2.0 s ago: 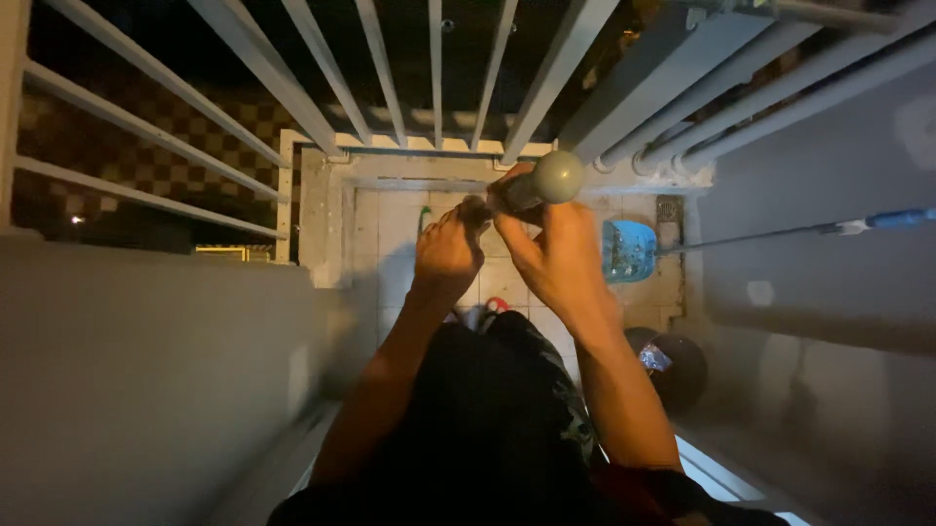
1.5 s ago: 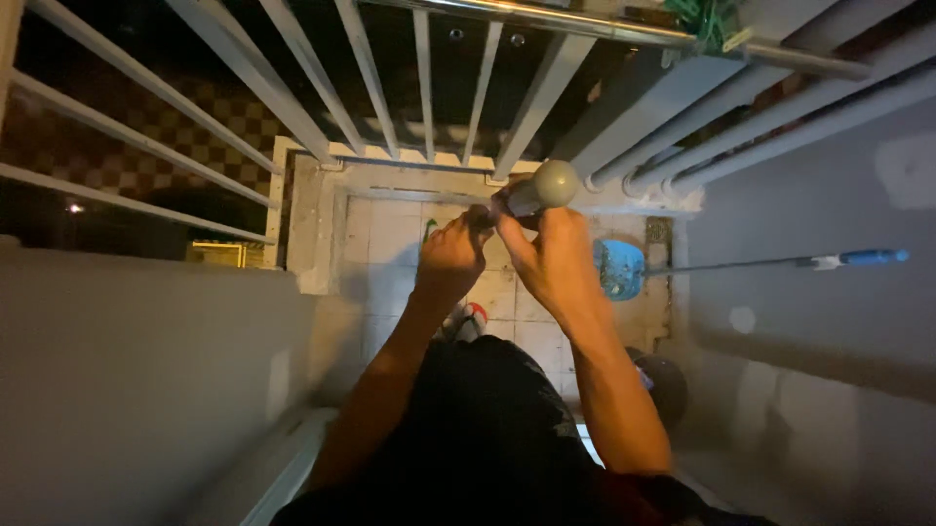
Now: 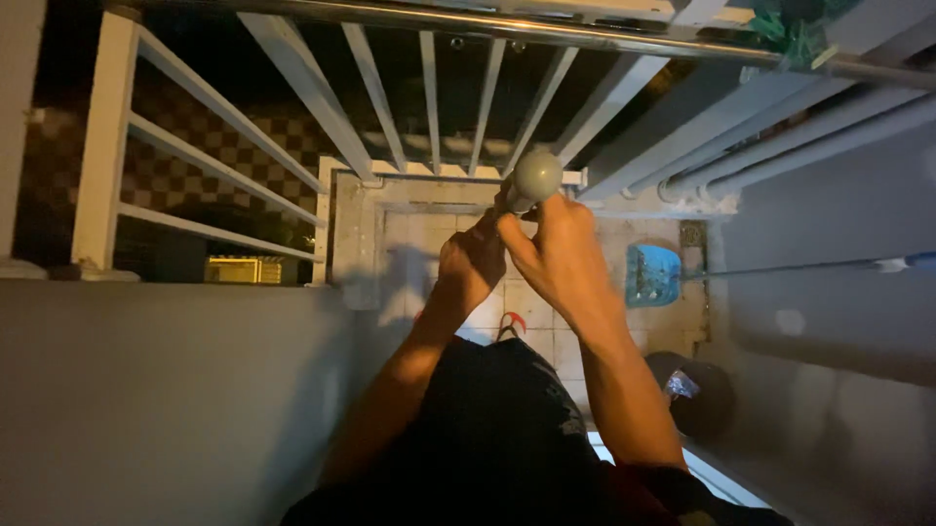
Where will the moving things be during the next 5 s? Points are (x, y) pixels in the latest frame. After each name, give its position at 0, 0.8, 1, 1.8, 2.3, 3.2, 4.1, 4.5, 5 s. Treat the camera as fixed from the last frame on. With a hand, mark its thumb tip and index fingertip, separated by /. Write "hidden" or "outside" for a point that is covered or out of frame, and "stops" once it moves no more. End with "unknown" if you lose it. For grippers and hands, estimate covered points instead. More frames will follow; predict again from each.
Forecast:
green broom with grey-tipped handle: (497, 213) (416, 200) (405, 196) (435, 193) (506, 197) (599, 208) (599, 208) (576, 206) (569, 215)
left hand: (497, 240)/(501, 217) (424, 218)/(425, 205) (410, 217)/(413, 196) (443, 205)/(443, 194) (498, 209)/(499, 194) (588, 218)/(584, 200) (582, 223)/(579, 204) (564, 223)/(565, 207) (551, 225)/(550, 210)
right hand: (505, 216)/(515, 191) (419, 182)/(427, 160) (408, 180)/(416, 154) (445, 180)/(454, 157) (527, 186)/(540, 171) (639, 198)/(654, 172) (640, 207)/(647, 180) (616, 194)/(628, 173) (608, 200)/(612, 191)

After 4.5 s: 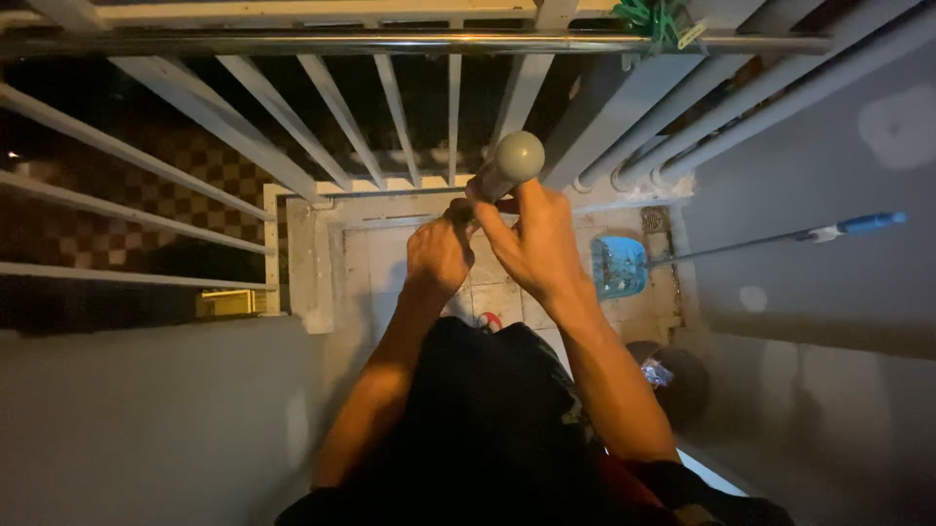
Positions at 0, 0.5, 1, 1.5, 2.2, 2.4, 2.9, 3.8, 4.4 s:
green broom with grey-tipped handle: (462, 210) (460, 220) (503, 211) (581, 205) (642, 207) (666, 215) (690, 230) (618, 252) (584, 266)
left hand: (468, 227)/(469, 211) (460, 231)/(458, 215) (494, 224)/(489, 210) (561, 223)/(559, 198) (608, 225)/(606, 199) (629, 232)/(632, 205) (647, 244)/(650, 215) (592, 257)/(587, 244) (557, 273)/(560, 261)
right hand: (475, 196)/(487, 173) (470, 203)/(477, 193) (524, 192)/(532, 184) (615, 186)/(621, 178) (696, 187)/(703, 178) (720, 194)/(728, 187) (755, 209)/(763, 202) (667, 236)/(674, 218) (617, 252)/(621, 236)

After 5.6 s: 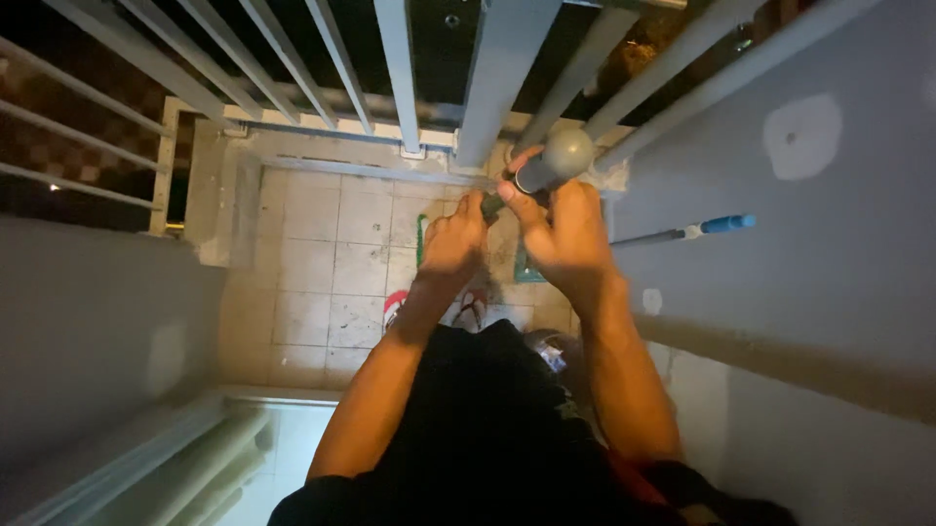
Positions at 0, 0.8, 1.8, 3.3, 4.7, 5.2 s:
green broom with grey-tipped handle: (491, 205) (488, 210) (376, 218) (457, 205) (459, 210) (425, 205)
left hand: (488, 219)/(477, 201) (486, 219)/(478, 195) (387, 235)/(373, 188) (452, 228)/(450, 190) (475, 216)/(463, 191) (435, 220)/(429, 178)
right hand: (507, 189)/(516, 171) (494, 199)/(508, 168) (363, 204)/(397, 127) (459, 181)/(488, 133) (450, 211)/(449, 162) (416, 190)/(438, 133)

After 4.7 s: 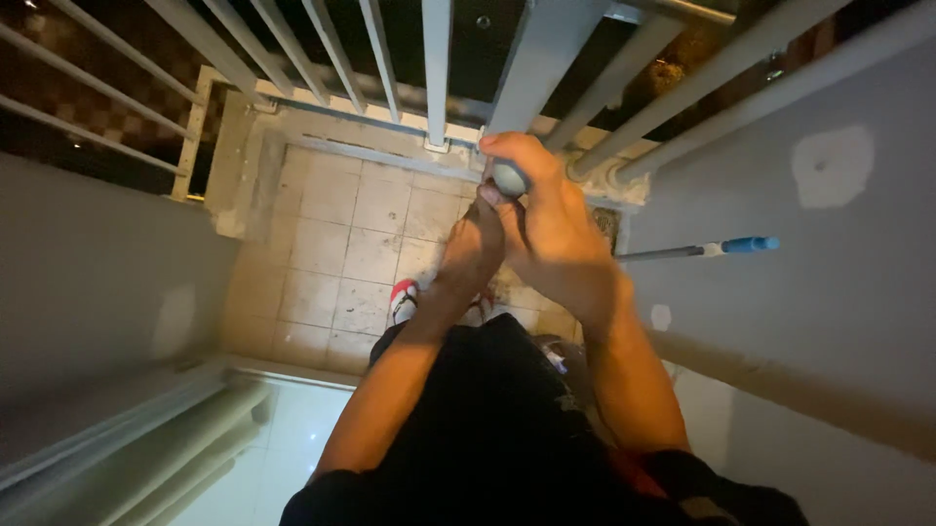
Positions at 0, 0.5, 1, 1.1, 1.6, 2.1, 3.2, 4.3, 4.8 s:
green broom with grey-tipped handle: (490, 197) (458, 188) (421, 175) (417, 176) (440, 180) (510, 196) (616, 207) (515, 164) (459, 132)
left hand: (501, 207)/(491, 182) (461, 207)/(461, 164) (418, 197)/(427, 167) (409, 207)/(422, 166) (432, 202)/(443, 175) (486, 216)/(498, 190) (575, 227)/(590, 199) (510, 199)/(509, 180) (457, 164)/(467, 142)
right hand: (487, 194)/(495, 143) (456, 169)/(489, 111) (420, 150)/(457, 114) (417, 158)/(456, 114) (468, 157)/(478, 122) (573, 174)/(580, 141) (716, 181)/(714, 158) (540, 120)/(562, 81) (488, 84)/(509, 64)

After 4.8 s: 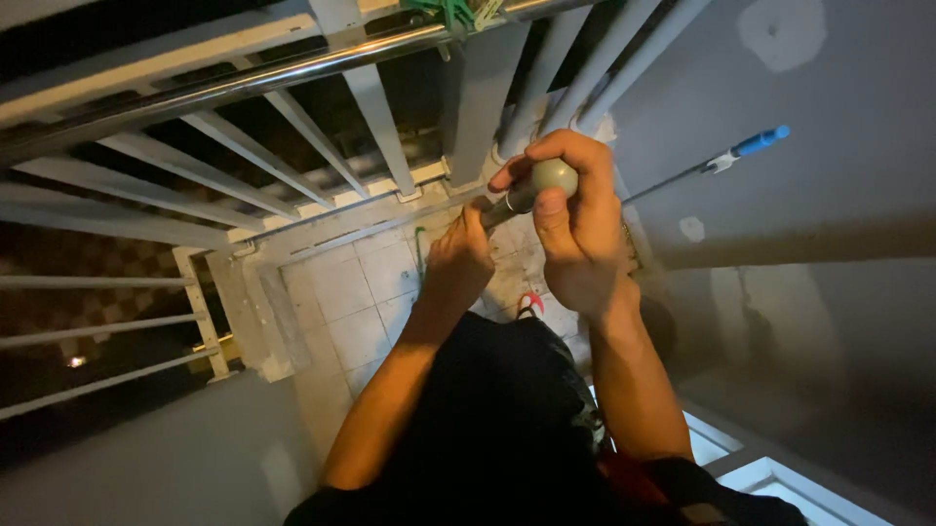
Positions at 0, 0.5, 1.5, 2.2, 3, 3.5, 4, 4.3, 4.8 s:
green broom with grey-tipped handle: (493, 215) (450, 210) (540, 197) (617, 177) (657, 180) (682, 189) stops
left hand: (484, 228)/(482, 204) (440, 228)/(443, 204) (516, 219)/(517, 193) (570, 206)/(583, 179) (599, 203)/(617, 176) (634, 208)/(642, 187) (642, 224)/(650, 190) (639, 221)/(647, 189) (640, 218)/(640, 191)
right hand: (544, 191)/(540, 155) (489, 184)/(489, 156) (600, 162)/(596, 141) (705, 131)/(706, 114) (750, 139)/(773, 114) (775, 151)/(808, 128) (779, 160)/(815, 135) (783, 162)/(823, 128) (835, 145)/(830, 111)

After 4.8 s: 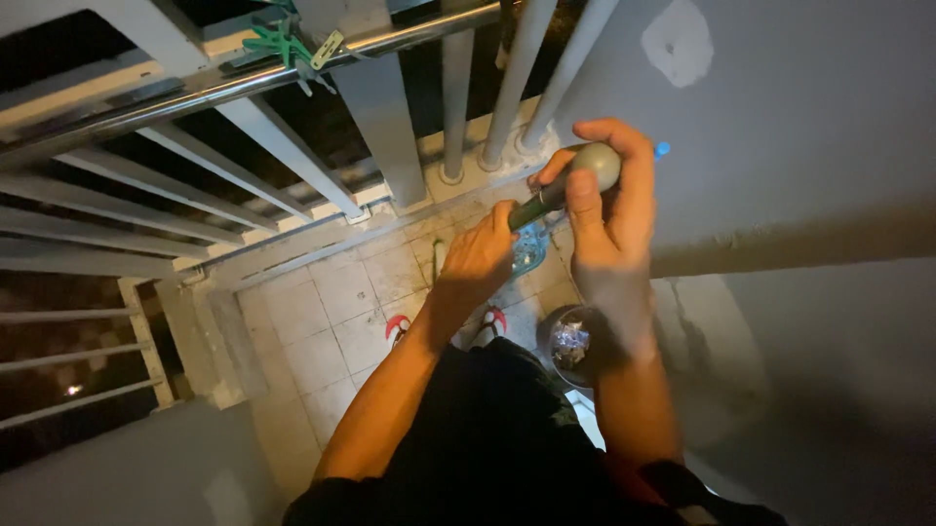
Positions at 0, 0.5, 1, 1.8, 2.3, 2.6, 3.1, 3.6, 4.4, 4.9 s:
green broom with grey-tipped handle: (522, 213) (522, 210) (558, 193) (608, 176) (615, 174) (616, 177) (611, 191) (591, 198) (612, 189) (613, 191)
left hand: (515, 236)/(512, 209) (514, 231)/(511, 206) (544, 213)/(542, 193) (586, 198)/(584, 185) (587, 202)/(586, 168) (599, 199)/(592, 177) (574, 211)/(577, 181) (561, 220)/(565, 193) (582, 213)/(582, 187) (583, 215)/(585, 185)
right hand: (577, 169)/(581, 136) (586, 157)/(575, 132) (632, 132)/(618, 114) (692, 111)/(682, 95) (690, 112)/(684, 92) (684, 121)/(677, 108) (695, 148)/(681, 118) (681, 148)/(666, 129) (702, 132)/(687, 111) (692, 140)/(681, 118)

